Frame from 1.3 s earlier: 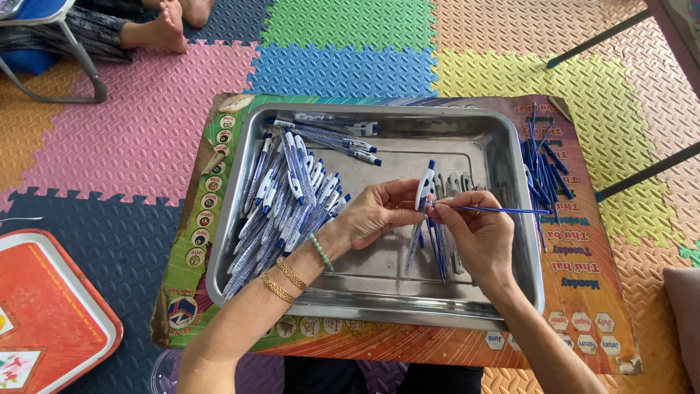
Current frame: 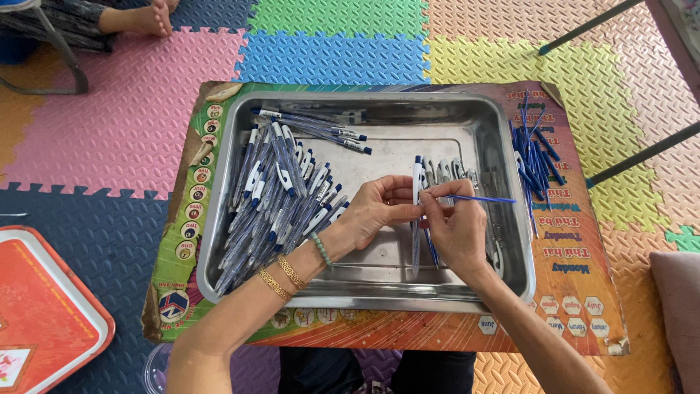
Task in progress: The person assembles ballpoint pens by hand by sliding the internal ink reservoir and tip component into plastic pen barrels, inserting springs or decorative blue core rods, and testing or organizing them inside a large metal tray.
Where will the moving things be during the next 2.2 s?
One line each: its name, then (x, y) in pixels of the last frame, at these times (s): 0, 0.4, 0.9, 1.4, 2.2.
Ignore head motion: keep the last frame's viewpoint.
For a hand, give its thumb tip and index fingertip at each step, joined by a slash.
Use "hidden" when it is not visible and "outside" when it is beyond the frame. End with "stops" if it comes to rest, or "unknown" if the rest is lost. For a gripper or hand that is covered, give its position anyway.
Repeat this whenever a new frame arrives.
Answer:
clear pen barrel with white top: (417, 214) (426, 214) (421, 218) (418, 220) (462, 234)
short dark blue pen plunger: (418, 160) (409, 162) (398, 166) (388, 170) (386, 177)
left hand: (424, 212)/(419, 185) (418, 187)/(417, 168) (400, 160)/(406, 166) (386, 149)/(391, 156) (384, 150)/(381, 159)
right hand: (426, 195)/(437, 194) (429, 189)/(440, 186) (420, 196)/(431, 191) (418, 200)/(429, 197) (462, 227)/(460, 223)

